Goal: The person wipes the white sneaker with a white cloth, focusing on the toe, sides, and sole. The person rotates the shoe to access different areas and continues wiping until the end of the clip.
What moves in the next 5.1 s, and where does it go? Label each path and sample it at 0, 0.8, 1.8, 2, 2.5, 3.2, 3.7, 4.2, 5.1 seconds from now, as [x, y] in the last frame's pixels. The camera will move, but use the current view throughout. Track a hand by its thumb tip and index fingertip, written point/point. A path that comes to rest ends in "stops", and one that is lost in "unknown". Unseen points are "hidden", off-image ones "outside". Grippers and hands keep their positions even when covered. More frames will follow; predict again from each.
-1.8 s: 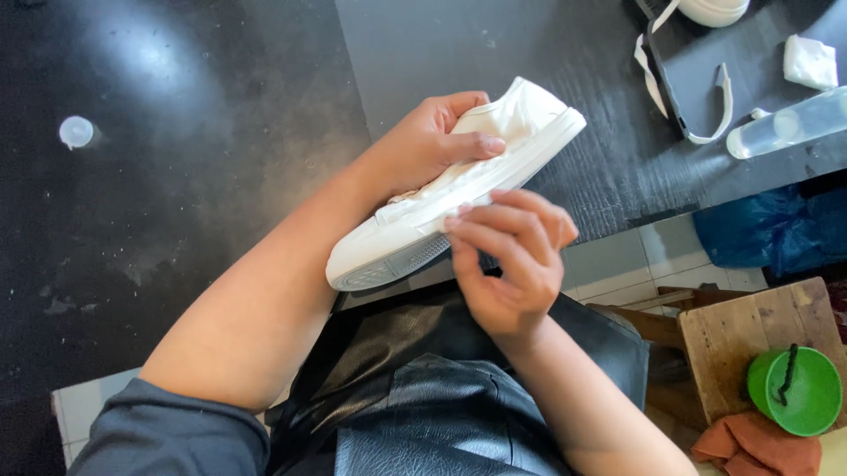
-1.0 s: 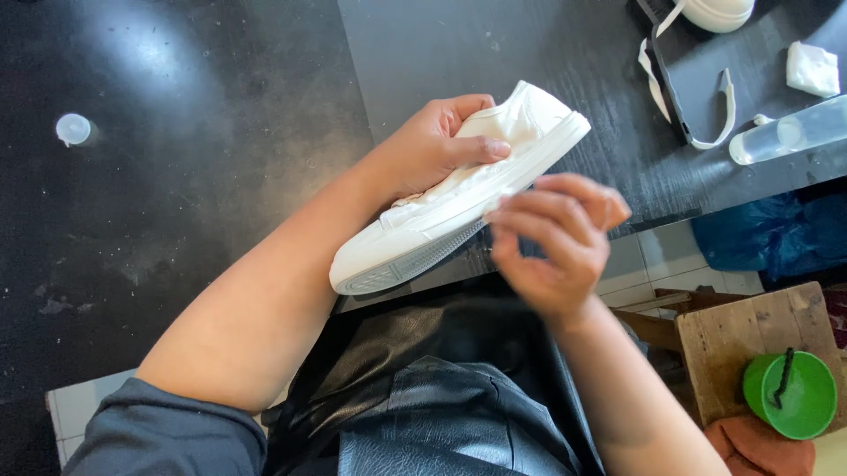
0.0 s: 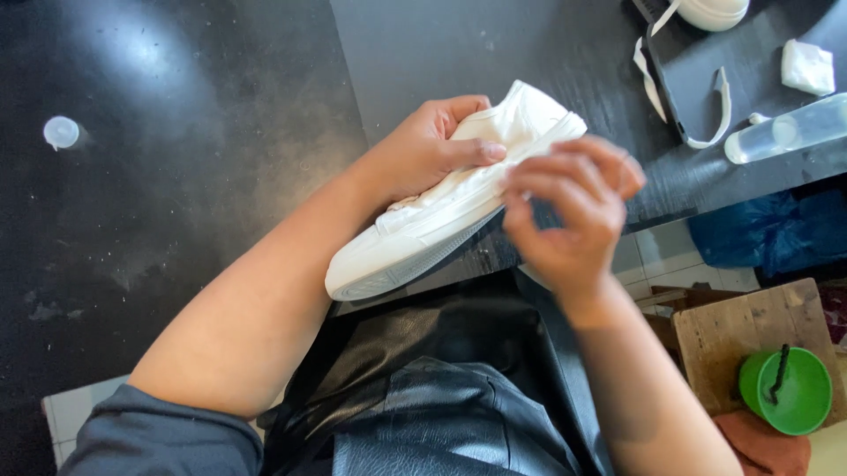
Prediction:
small white cloth wad: [507, 180] [560, 118] [569, 112] [528, 155] [566, 116] [572, 122] [526, 176] [545, 153] [578, 111]
right hand: [533, 168]/[517, 178] [566, 126]/[560, 130] [578, 114]/[571, 121] [552, 145]/[539, 150] [575, 122]/[565, 132] [574, 133]/[566, 135] [535, 178]/[528, 177] [549, 164]/[544, 165] [591, 125]/[582, 130]

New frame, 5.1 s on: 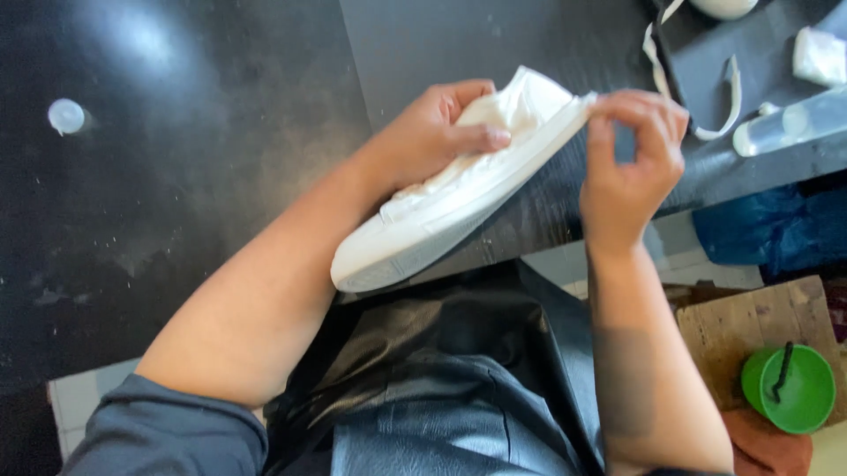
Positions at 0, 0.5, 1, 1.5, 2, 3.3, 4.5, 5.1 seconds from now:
small white cloth wad: [588, 102] [537, 151] [583, 97] [531, 148] [572, 119] [509, 178] [492, 200] [442, 223]
right hand: [600, 116]/[590, 121] [560, 143]/[551, 146] [596, 103]/[586, 112] [550, 140]/[544, 146] [575, 123]/[568, 126] [531, 174]/[520, 176] [493, 210]/[485, 211] [460, 224]/[443, 225]

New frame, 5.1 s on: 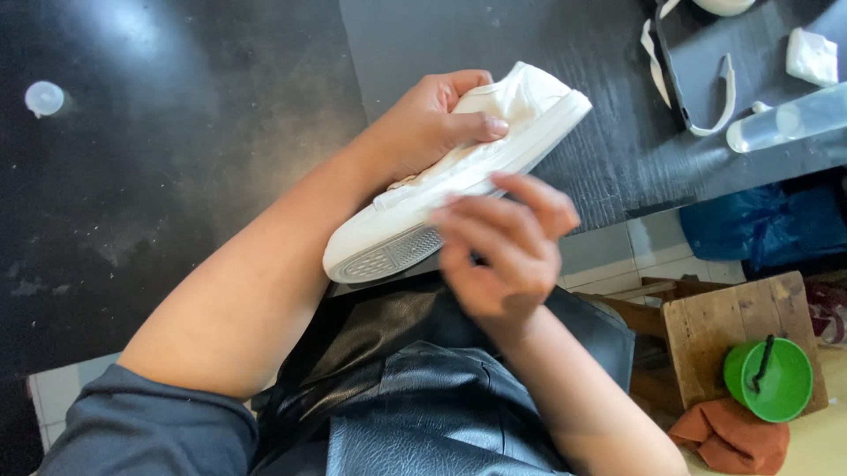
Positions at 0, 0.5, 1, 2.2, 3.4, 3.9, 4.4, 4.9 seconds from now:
small white cloth wad: [437, 212] [424, 213] [491, 169] [490, 172] [527, 144] [576, 92] [525, 138] [579, 86]
right hand: [455, 213]/[438, 214] [450, 210]/[428, 216] [495, 176]/[485, 179] [491, 186]/[479, 184] [554, 131]/[541, 134] [583, 99]/[572, 106] [552, 129]/[538, 135] [593, 92]/[583, 100]

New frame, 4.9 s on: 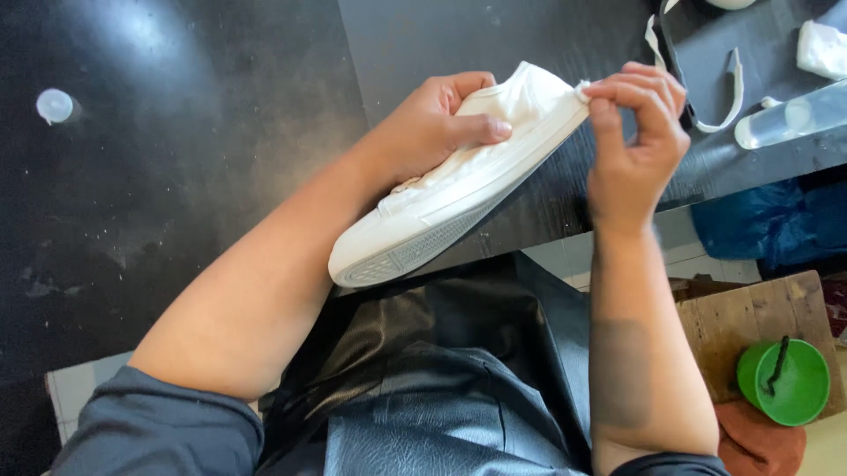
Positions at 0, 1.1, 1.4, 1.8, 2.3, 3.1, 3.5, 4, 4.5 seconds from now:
small white cloth wad: [582, 91] [588, 104] [518, 168] [532, 167] [517, 177] [430, 222] [442, 218] [441, 218] [505, 173]
left hand: [512, 136]/[503, 130] [509, 135]/[500, 132] [510, 137]/[502, 132] [508, 140]/[497, 134] [511, 138]/[495, 133] stops
right hand: [596, 97]/[586, 105] [589, 119]/[578, 120] [531, 171]/[521, 172] [547, 162]/[537, 162] [524, 186]/[514, 178] [459, 223]/[437, 220] [467, 219]/[446, 220] [478, 218]/[450, 217] [506, 186]/[493, 187]

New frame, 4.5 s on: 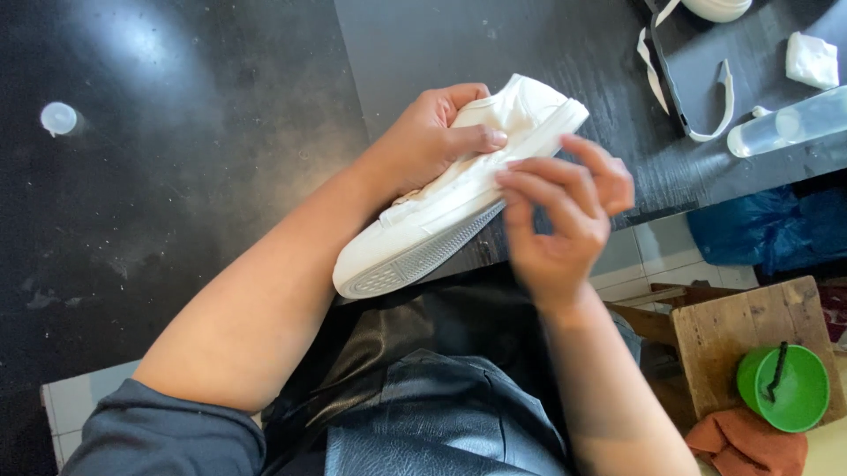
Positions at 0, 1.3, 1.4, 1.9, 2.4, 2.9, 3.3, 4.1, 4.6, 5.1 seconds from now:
white low-top sneaker: [459, 190] [458, 190] [458, 189] [458, 188] [459, 190] [460, 184] [460, 189] [766, 157] [804, 152] [800, 185]
small white cloth wad: [502, 175] [488, 187] [424, 224] [451, 207] [509, 163] [546, 133] [689, 118] outside outside outside
left hand: [505, 141]/[485, 135] [506, 141]/[484, 135] [505, 140]/[482, 135] [504, 140]/[482, 133] [505, 138]/[487, 133] [506, 137]/[489, 134] [506, 138]/[496, 133] outside/[838, 77] outside outside
right hand: [502, 188]/[490, 188] [492, 198]/[481, 194] [452, 224]/[433, 222] [471, 209]/[454, 208] [513, 172]/[504, 172] [555, 146]/[542, 145] [511, 182]/[507, 181] outside outside [831, 105]/outside

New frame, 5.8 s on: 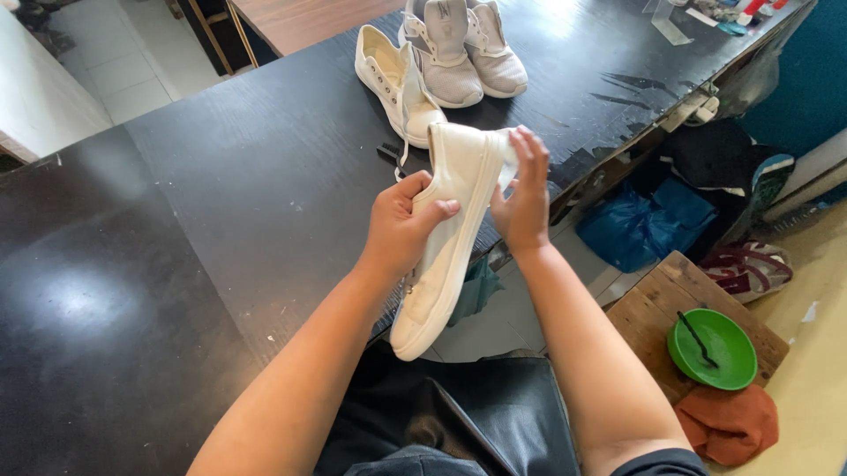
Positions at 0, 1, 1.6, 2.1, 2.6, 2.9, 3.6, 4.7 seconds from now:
white low-top sneaker: [447, 241] [409, 249] [276, 288] [213, 252] [237, 421] [259, 426] [259, 439] [248, 430]
small white cloth wad: [507, 149] [493, 147] [345, 253] [247, 208] [393, 408] [297, 383] [303, 346] [276, 376]
left hand: [452, 204]/[440, 206] [412, 229]/[400, 227] [255, 239]/[251, 269] [212, 200]/[246, 198] outside/[252, 377] [270, 454]/[272, 375] [265, 417]/[326, 320] [263, 438]/[306, 339]
right hand: [501, 183]/[511, 133] [498, 156]/[495, 143] [362, 261]/[352, 245] [255, 217]/[257, 207] outside/[393, 432] [309, 399]/[313, 381] [315, 349]/[313, 347] [285, 392]/[283, 391]

